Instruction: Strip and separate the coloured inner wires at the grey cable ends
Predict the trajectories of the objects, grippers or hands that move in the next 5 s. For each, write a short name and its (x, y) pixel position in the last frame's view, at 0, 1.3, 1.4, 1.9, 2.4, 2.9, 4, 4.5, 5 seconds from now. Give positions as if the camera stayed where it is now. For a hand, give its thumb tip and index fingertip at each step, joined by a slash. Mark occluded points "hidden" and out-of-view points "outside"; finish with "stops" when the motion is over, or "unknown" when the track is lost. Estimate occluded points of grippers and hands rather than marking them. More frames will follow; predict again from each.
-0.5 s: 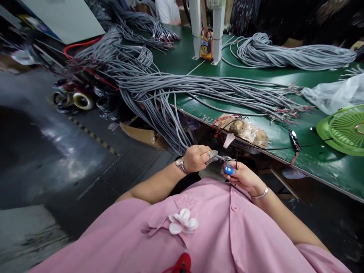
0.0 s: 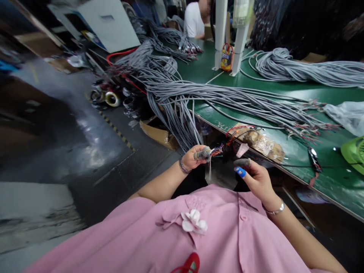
first bunch of grey cables: (209, 154) (227, 181) (226, 180) (226, 178) (221, 177) (223, 182) (235, 155) (235, 160) (226, 175)
left hand: (205, 155)/(208, 159) (224, 181)/(219, 181) (223, 181)/(219, 181) (222, 182)/(215, 181) (220, 179)/(218, 180) (219, 182)/(216, 183) (234, 154)/(231, 158) (236, 160)/(232, 164) (225, 174)/(222, 177)
right hand: (238, 171)/(235, 166) (232, 187)/(230, 176) (229, 185)/(228, 177) (240, 171)/(238, 167) (228, 181)/(228, 180) (234, 179)/(232, 181) (246, 145)/(242, 152) (248, 144)/(242, 151) (250, 153)/(240, 157)

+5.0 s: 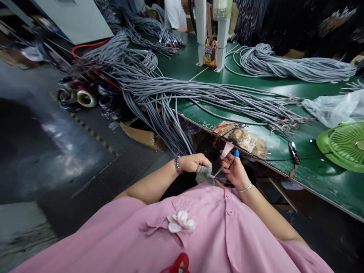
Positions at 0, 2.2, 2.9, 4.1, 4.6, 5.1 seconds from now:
second bunch of grey cables: (213, 105) (213, 105) (236, 117) (231, 100) (239, 89) (232, 79)
left hand: (209, 176)/(208, 178) (213, 124)/(216, 115) (237, 120)/(234, 114) (235, 108)/(229, 108) (239, 98)/(238, 96) (237, 86)/(237, 86)
right hand: (235, 151)/(226, 156) (274, 144)/(267, 146) (274, 145)/(267, 148) unknown

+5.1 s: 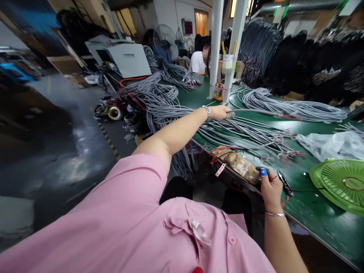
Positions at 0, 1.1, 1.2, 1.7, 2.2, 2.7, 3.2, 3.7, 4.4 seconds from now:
second bunch of grey cables: (230, 114) (217, 121) (205, 105) (232, 172) (172, 174) (197, 186) (200, 180) stops
left hand: (233, 119)/(233, 119) (217, 124)/(217, 124) (216, 114)/(214, 114) (223, 171)/(227, 173) (182, 177)/(187, 188) (196, 194)/(193, 198) (206, 187)/(197, 192) (203, 187)/(198, 190) (203, 185)/(202, 186)
right hand: (262, 172)/(259, 171) (263, 173)/(260, 177) (263, 173)/(260, 178) (263, 173)/(259, 170) unknown

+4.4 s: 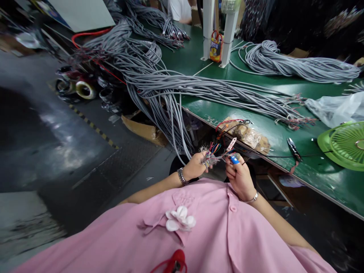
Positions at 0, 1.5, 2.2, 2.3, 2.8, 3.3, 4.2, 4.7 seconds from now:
second bunch of grey cables: (210, 159) (178, 138) (180, 152) (184, 157) (202, 158) (206, 160) (205, 161) (194, 150)
left hand: (214, 162)/(212, 162) (185, 141)/(187, 150) (188, 158)/(194, 161) (194, 164)/(195, 166) (207, 166)/(207, 164) (211, 164)/(212, 161) (208, 162)/(209, 157) (205, 152)/(206, 150)
right hand: (233, 158)/(232, 159) (213, 176)/(220, 178) (196, 150)/(200, 154) (197, 153)/(203, 156) (225, 157)/(226, 166) (230, 172)/(230, 161) (222, 164)/(220, 165) (230, 162)/(226, 166)

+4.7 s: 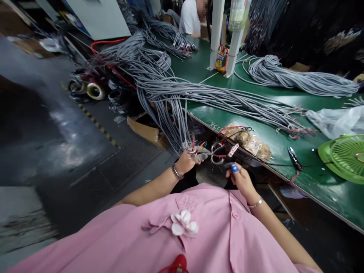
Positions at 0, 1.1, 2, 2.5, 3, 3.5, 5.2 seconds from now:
second bunch of grey cables: (196, 153) (221, 156) (207, 163) (207, 169) (215, 163) (216, 164) (213, 165)
left hand: (207, 156)/(208, 154) (226, 160)/(223, 160) (212, 167)/(211, 166) (213, 174)/(212, 171) (219, 166)/(219, 166) (220, 167)/(219, 167) (217, 166)/(218, 161)
right hand: (231, 167)/(227, 171) (240, 144)/(236, 155) (231, 172)/(225, 163) (220, 174)/(218, 172) (236, 150)/(233, 156) (239, 144)/(232, 150) (240, 152)/(234, 160)

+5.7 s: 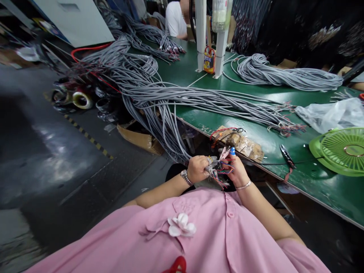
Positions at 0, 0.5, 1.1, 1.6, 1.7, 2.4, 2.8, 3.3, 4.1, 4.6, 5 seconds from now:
second bunch of grey cables: (213, 168) (212, 170) (196, 183) (190, 163) (187, 160) (197, 170) (192, 167) (199, 167) (176, 155) (180, 165) (185, 178)
left hand: (211, 168)/(211, 167) (211, 171)/(212, 168) (198, 185)/(201, 175) (202, 170)/(207, 166) (200, 169)/(206, 162) (205, 183)/(210, 159) (198, 172)/(205, 164) (203, 173)/(202, 172) (181, 161)/(187, 163) (186, 171)/(192, 172) (187, 185)/(192, 186)
right hand: (231, 147)/(227, 159) (234, 149)/(224, 157) (236, 154)/(225, 160) (230, 160)/(225, 165) (224, 164)/(221, 169) (198, 179)/(197, 174) (206, 172)/(207, 170) (207, 174)/(211, 171) (201, 172)/(199, 175) (193, 167)/(192, 167) (207, 176)/(207, 178)

